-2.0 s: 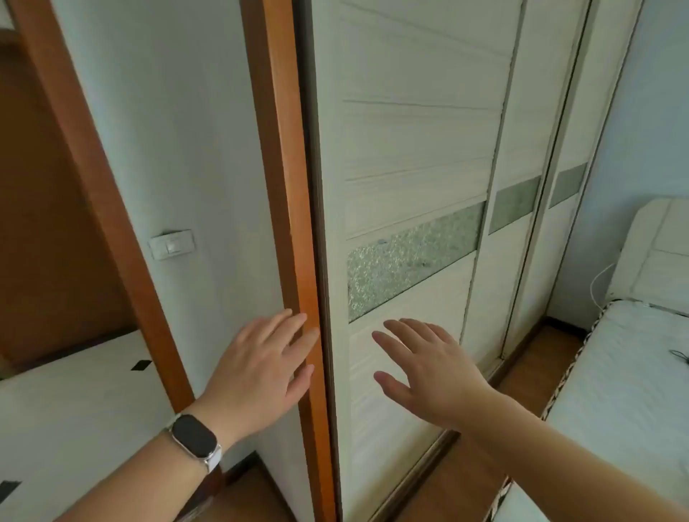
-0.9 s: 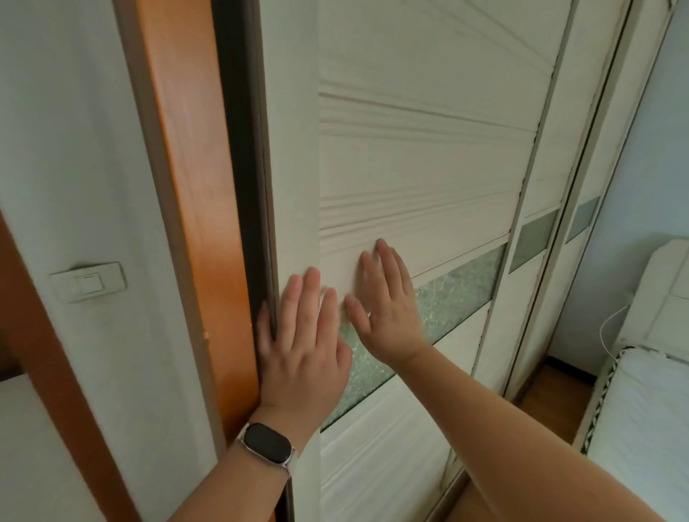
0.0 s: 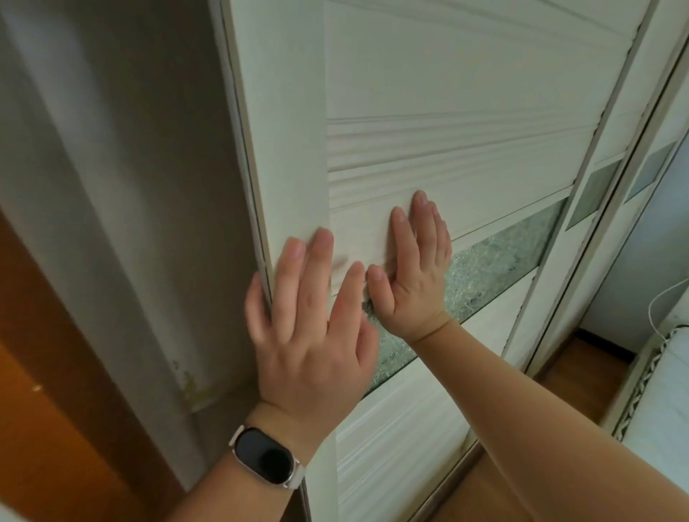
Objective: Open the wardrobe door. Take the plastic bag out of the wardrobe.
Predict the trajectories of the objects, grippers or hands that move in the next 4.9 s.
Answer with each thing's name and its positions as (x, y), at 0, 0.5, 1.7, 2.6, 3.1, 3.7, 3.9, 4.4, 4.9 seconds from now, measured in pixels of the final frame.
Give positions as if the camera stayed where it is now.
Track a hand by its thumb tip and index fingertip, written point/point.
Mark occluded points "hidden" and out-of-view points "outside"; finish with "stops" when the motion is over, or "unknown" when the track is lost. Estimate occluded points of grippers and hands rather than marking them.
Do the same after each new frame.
white sliding wardrobe door: (431, 194) (517, 169) (541, 151) (605, 137) (606, 136) (558, 194) stops
left hand: (352, 299)/(354, 265) (419, 279)/(433, 241) (501, 241)/(512, 213) (558, 210)/(570, 190) (556, 213)/(570, 189) (454, 288)/(453, 270) (406, 323)/(403, 309) (344, 378)/(330, 373) (338, 392)/(318, 381)
right hand: (377, 253)/(399, 205) (450, 223)/(468, 182) (505, 205)/(519, 176) (566, 178)/(581, 151) (565, 180)/(579, 152) (512, 274)/(512, 262) (465, 317)/(464, 302) (391, 359)/(390, 346) (369, 359)/(376, 344)

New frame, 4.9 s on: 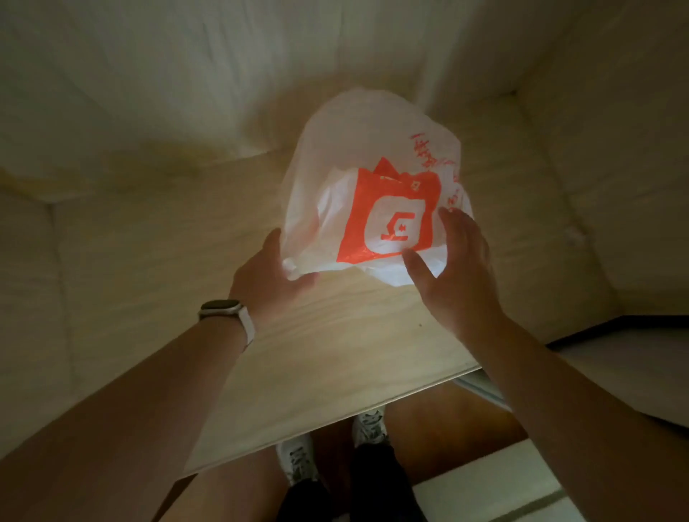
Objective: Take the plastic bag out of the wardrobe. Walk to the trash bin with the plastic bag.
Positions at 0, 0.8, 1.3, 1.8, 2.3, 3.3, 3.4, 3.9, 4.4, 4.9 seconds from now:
white plastic bag with red print: (374, 194) (310, 261) hidden hidden hidden hidden hidden hidden hidden hidden
left hand: (315, 273)/(283, 231) (310, 321)/(271, 288) unknown
right hand: (406, 249)/(444, 208) (413, 279)/(439, 210) unknown

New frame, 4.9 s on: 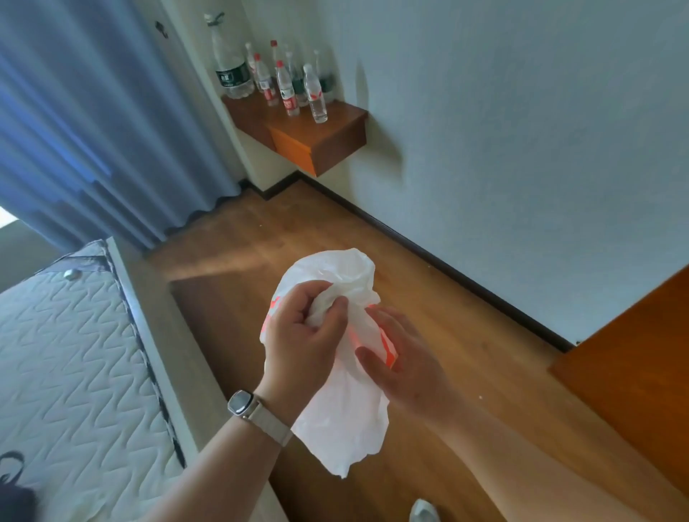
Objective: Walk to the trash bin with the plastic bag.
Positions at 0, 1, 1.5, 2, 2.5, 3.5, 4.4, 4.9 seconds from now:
white plastic bag with red print: (337, 364) (219, 202) (171, 174) (148, 129) (111, 129) (40, 116) (2, 106) outside
left hand: (341, 298)/(340, 292) (208, 152)/(204, 145) (158, 135)/(152, 126) (129, 98)/(126, 89) (89, 106)/(83, 96) (19, 100)/(15, 91) outside outside
right hand: (352, 346)/(362, 307) (226, 188)/(241, 174) (176, 171)/(184, 160) (152, 133)/(153, 126) (115, 133)/(111, 125) (42, 117)/(36, 113) (9, 116)/outside outside

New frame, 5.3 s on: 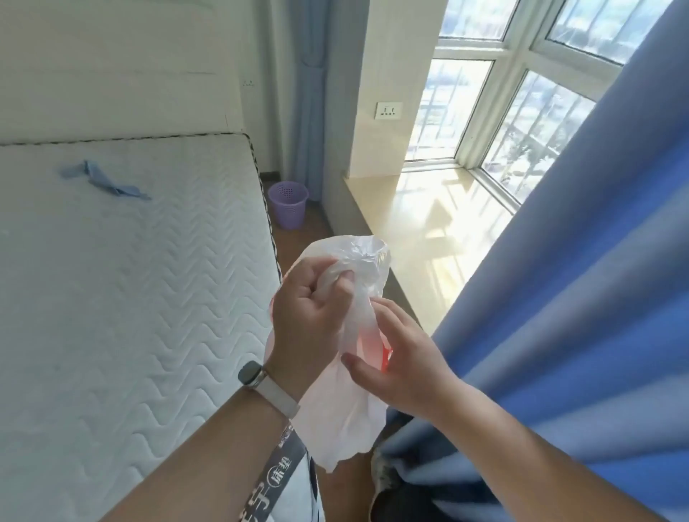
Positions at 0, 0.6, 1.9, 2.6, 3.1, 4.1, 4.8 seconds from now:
white plastic bag with red print: (339, 353) (358, 206) (320, 110) (323, 83) (301, 84) (291, 163) (290, 185)
left hand: (347, 270)/(347, 266) (358, 163)/(359, 156) (315, 85)/(317, 80) (316, 63)/(319, 59) (294, 68)/(295, 63) (284, 149)/(284, 150) (290, 170)/(286, 167)
right hand: (341, 354)/(349, 303) (360, 218)/(354, 199) (328, 117)/(326, 109) (327, 88)/(323, 84) (303, 88)/(301, 82) (293, 160)/(294, 161) (289, 179)/(289, 176)

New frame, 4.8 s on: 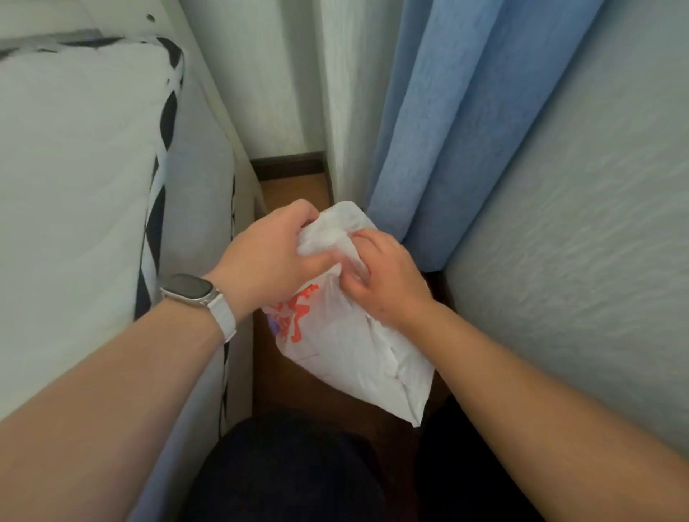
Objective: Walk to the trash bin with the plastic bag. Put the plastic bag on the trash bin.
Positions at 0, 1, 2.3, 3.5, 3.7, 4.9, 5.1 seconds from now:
white plastic bag with red print: (344, 317) (336, 277) (355, 311) (350, 309) (345, 310) (371, 320) (370, 318)
left hand: (345, 247)/(324, 225) (334, 235)/(314, 234) (370, 306)/(365, 302) (374, 267)/(365, 259) (356, 267)/(363, 273) (327, 261)/(341, 238) (360, 296)/(364, 299)
right hand: (338, 267)/(343, 242) (374, 261)/(373, 250) (381, 306)/(379, 308) (387, 297)/(388, 266) (370, 302)/(369, 266) (463, 346)/(440, 339) (432, 328)/(418, 317)

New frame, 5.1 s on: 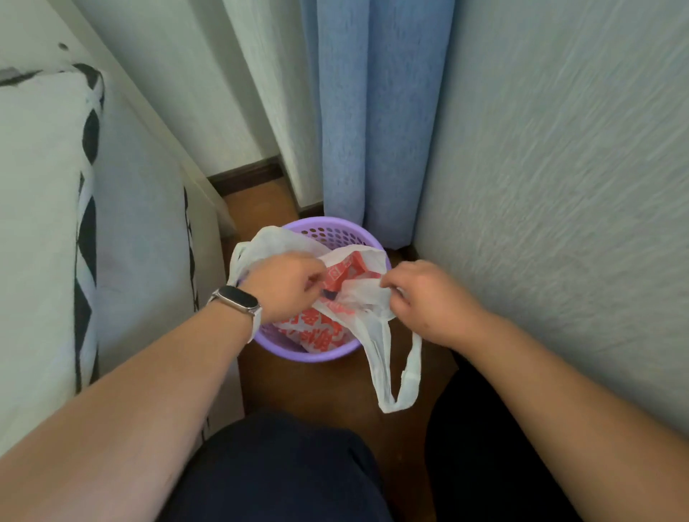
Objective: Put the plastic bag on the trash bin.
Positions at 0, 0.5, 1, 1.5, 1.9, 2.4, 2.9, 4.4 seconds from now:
white plastic bag with red print: (334, 296) (319, 292) (330, 282) (328, 285) (322, 283) (325, 293) (325, 288) (330, 302)
left hand: (320, 278)/(326, 280) (300, 272)/(303, 250) (304, 241)/(304, 211) (287, 222)/(284, 242) (279, 225)/(279, 222) (312, 263)/(315, 246) (313, 250)/(314, 218) (290, 370)/(290, 373)
right hand: (393, 293)/(380, 286) (352, 290)/(355, 266) (364, 272)/(371, 224) (372, 263)/(372, 240) (367, 263)/(367, 227) (350, 281)/(341, 254) (351, 259)/(347, 216) (404, 349)/(401, 351)

